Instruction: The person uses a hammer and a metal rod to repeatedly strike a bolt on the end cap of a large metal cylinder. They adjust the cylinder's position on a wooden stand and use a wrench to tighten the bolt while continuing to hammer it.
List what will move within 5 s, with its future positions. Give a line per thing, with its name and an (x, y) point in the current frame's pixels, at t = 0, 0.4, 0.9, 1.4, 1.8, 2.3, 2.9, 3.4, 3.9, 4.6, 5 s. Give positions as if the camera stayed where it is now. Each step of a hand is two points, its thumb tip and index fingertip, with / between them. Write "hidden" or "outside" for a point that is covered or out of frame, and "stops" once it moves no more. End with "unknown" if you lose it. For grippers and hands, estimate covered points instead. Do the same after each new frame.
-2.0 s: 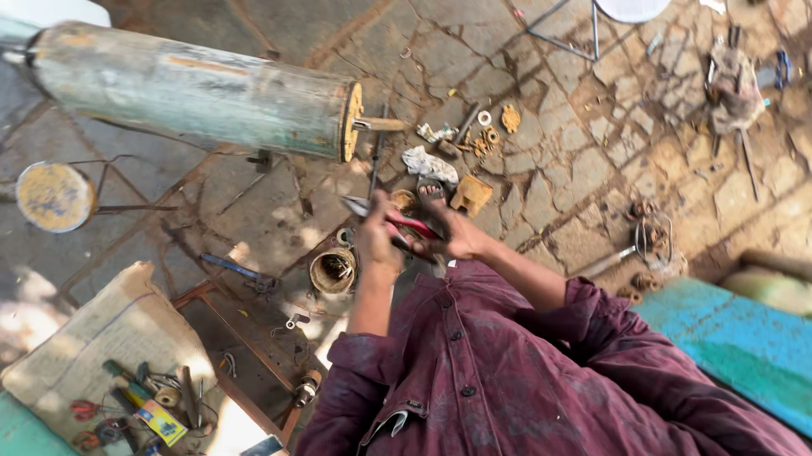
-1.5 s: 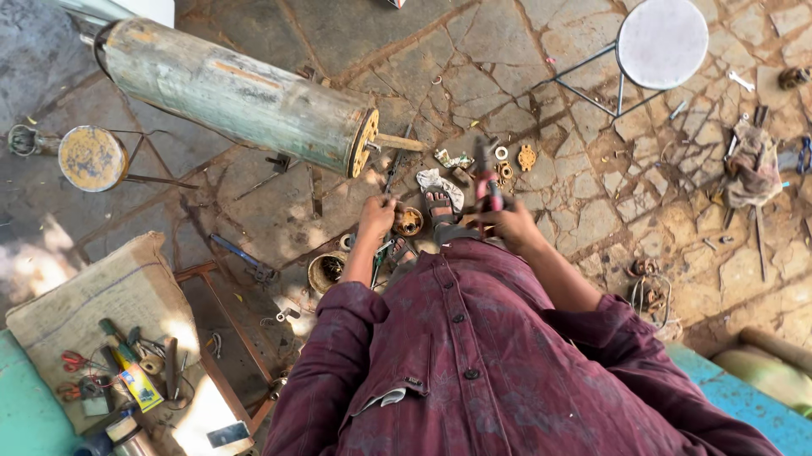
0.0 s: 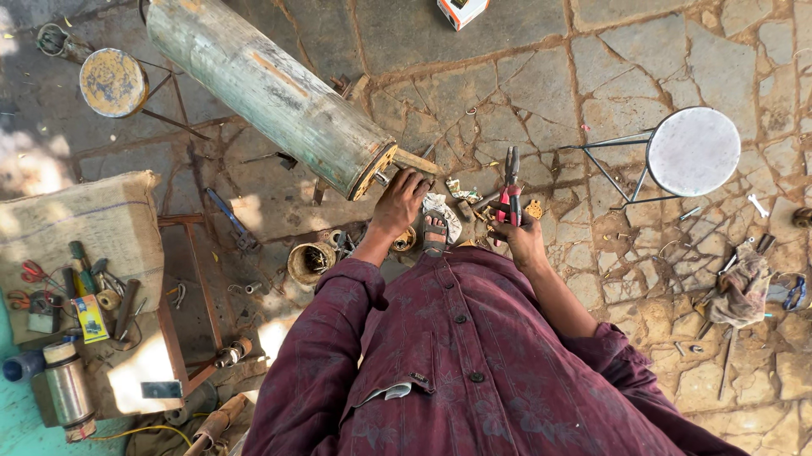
red and black handled pliers: (510, 190) (508, 188) (507, 193) (492, 190) (492, 170) (512, 238) (507, 213) (493, 179) (503, 168) (453, 227) (451, 224)
L-shaped hex key: hidden hidden hidden hidden (430, 183) (431, 192) (431, 202) (440, 193) (454, 191) (454, 173) (451, 173)
left hand: (411, 194)/(426, 182) (401, 201)/(424, 191) (411, 197)/(429, 180) (418, 200)/(432, 185) (436, 197)/(441, 190) (428, 206)/(441, 195) (423, 193)/(421, 195) (431, 204)/(439, 215) (426, 186)/(427, 154) (417, 178)/(417, 144) (412, 179)/(405, 142)
right hand: (495, 223)/(496, 207) (494, 221)/(495, 205) (492, 221)/(501, 212) (507, 195)/(504, 165) (494, 154)/(492, 150) (495, 248)/(502, 234) (503, 204)/(511, 192) (497, 154)/(506, 154) (514, 138)/(520, 140) (431, 256)/(432, 255) (432, 249)/(432, 246)

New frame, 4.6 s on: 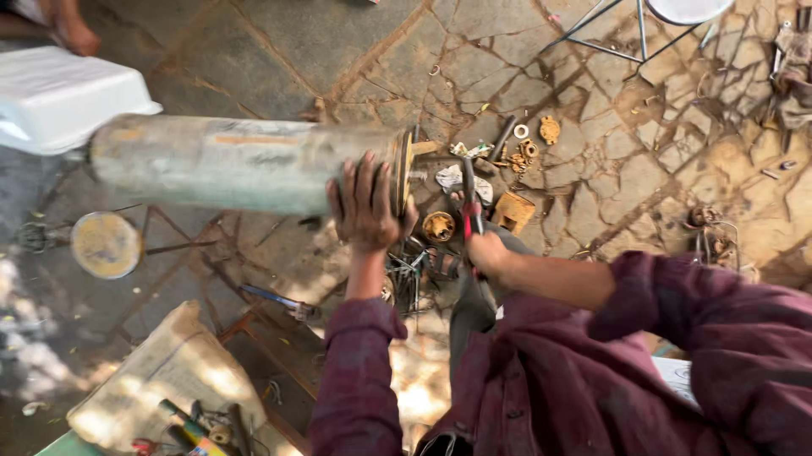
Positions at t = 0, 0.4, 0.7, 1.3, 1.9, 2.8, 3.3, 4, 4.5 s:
red and black handled pliers: (469, 208) (465, 205) (465, 207) (496, 233) (501, 228) (462, 222) (462, 214) (475, 136) (485, 126)
L-shaped hex key: (438, 157) (435, 158) (437, 172) (440, 179) (432, 181) (441, 185) (434, 193) (454, 187) (457, 150)
left hand: (411, 198)/(391, 166) (408, 203)/(379, 174) (454, 186)/(442, 181) (437, 173)/(429, 177) (432, 177)/(428, 177) (449, 188)/(449, 195) (430, 185)/(406, 129) (440, 181)/(413, 126) (424, 180)/(409, 128)
right hand: (466, 248)/(466, 246) (463, 239)/(461, 236) (459, 226)/(470, 201) (497, 262)/(490, 242) (500, 263)/(492, 255) (442, 240)/(458, 222) (454, 227)/(464, 201) (483, 134)/(469, 117) (489, 110)/(488, 98)

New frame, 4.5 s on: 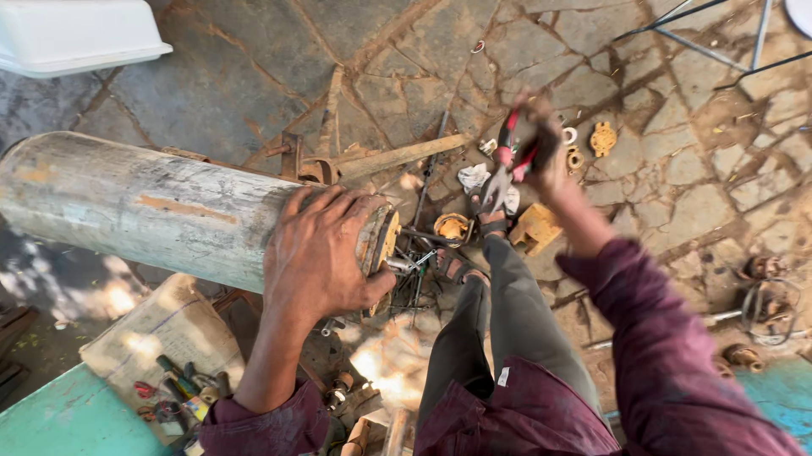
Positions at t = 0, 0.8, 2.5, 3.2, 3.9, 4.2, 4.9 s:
red and black handled pliers: (507, 162) (486, 278) (511, 276) (500, 322) (483, 250) (481, 185) (280, 204)
L-shaped hex key: (438, 237) (459, 246) (472, 228) (471, 263) (453, 238) hidden hidden
left hand: (384, 276)/(378, 195) (439, 253)/(426, 249) (444, 244)/(439, 257) (447, 249)/(441, 258) (454, 270)/(450, 258) (442, 280)/(435, 275) (446, 285)/(442, 288)
right hand: (518, 140)/(520, 123) (454, 318)/(459, 272) (485, 312)/(475, 283) (457, 372)/(463, 357) (460, 256)/(466, 236) (484, 193)/(484, 175) (344, 193)/(325, 172)

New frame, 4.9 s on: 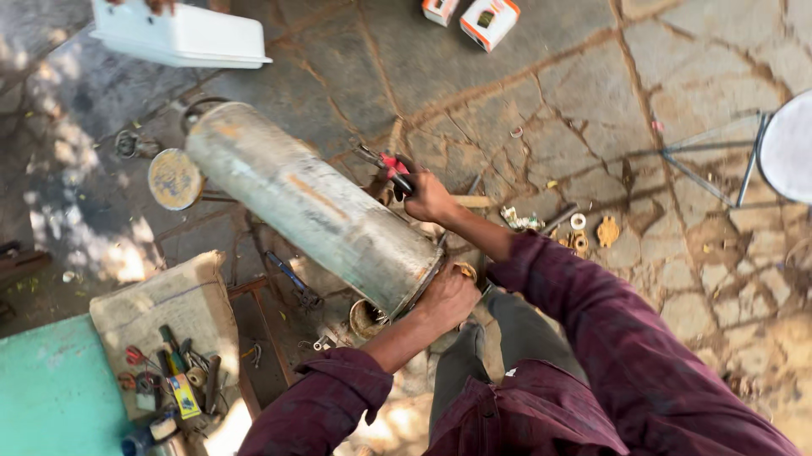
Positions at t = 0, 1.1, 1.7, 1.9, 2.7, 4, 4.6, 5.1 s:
red and black handled pliers: (393, 170) (402, 195) (395, 174) stops
L-shaped hex key: hidden hidden hidden hidden (468, 234) (456, 223) (457, 213) (455, 226)
left hand: (467, 296)/(461, 299) (487, 276)/(476, 283) (477, 262)/(467, 266) (481, 264)/(476, 270) (419, 210)/(418, 207) (421, 213)/(419, 207) (419, 208)/(416, 203) (417, 213)/(414, 209)
right hand: (407, 194)/(397, 174) (415, 203)/(420, 189) (492, 265)/(492, 265) (489, 271)/(487, 272) (468, 235)/(466, 234) (457, 222)/(452, 223) (459, 211)/(459, 212) (476, 203)/(469, 211)

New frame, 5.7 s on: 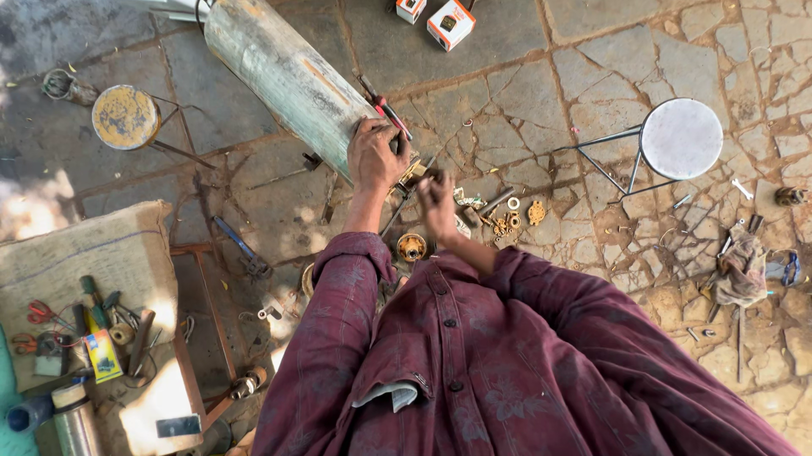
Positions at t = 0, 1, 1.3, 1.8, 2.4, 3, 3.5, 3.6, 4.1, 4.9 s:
L-shaped hex key: (416, 181) (421, 196) (419, 190) (426, 194) (417, 202) (432, 185) (426, 194) (420, 199) (428, 182) (432, 190)
left hand: (405, 141)/(399, 138) (406, 160)/(401, 155) (406, 152)/(402, 144) (407, 152)/(398, 142) (411, 153)/(405, 146) (412, 152)/(405, 145) (414, 148)/(407, 141) (415, 148)/(407, 140) (409, 150)/(405, 143) (406, 152)/(402, 147)
right hand: (423, 186)/(426, 182) (409, 224)/(428, 185) (415, 185)/(409, 191) (433, 187)/(426, 182) (404, 212)/(410, 212) (429, 172)/(428, 176) (420, 198)/(431, 185) (416, 201)/(425, 192) (438, 182)/(431, 184) (449, 171)/(427, 186)

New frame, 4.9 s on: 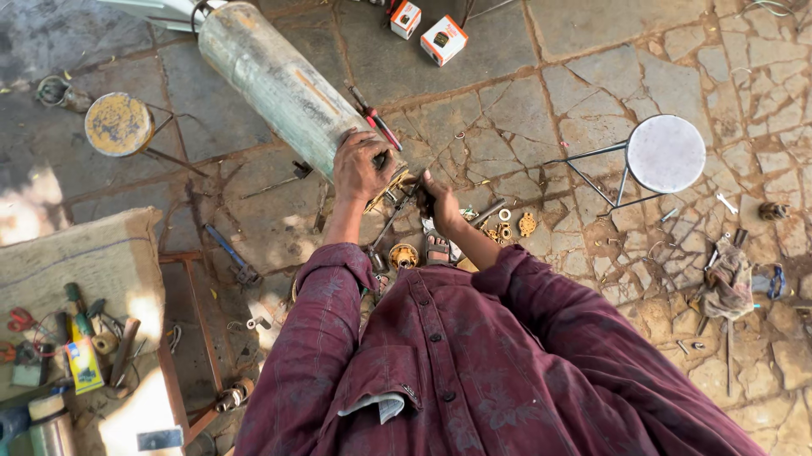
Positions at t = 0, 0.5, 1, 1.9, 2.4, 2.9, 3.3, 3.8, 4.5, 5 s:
L-shaped hex key: (414, 189) (410, 192) (414, 216) (385, 309) (374, 341) (372, 329) (359, 320) (349, 318) (349, 318) (357, 315)
small metal bolt: hidden (402, 199) (422, 223) (388, 310) (376, 341) (373, 327) (361, 319) (352, 313) stops
brown oil bottle with nozzle: hidden hidden (360, 256) (360, 256) (366, 261) (374, 260) (372, 282) (384, 295) (383, 293) (389, 278)
left hand: (388, 149)/(384, 144) (398, 219)/(396, 216) (414, 216)/(418, 217) (358, 347)/(364, 350) (376, 344)/(378, 344) (373, 334)/(376, 333) (362, 326)/(363, 323) stops
right hand: (431, 171)/(409, 185) (413, 190)/(421, 186) (444, 223)/(446, 223) (434, 292)/(441, 285) (354, 269)/(359, 254) (356, 281)/(357, 265) (353, 300)/(341, 284) (367, 308)/(355, 293) (365, 307)/(354, 291) (371, 292)/(360, 275)

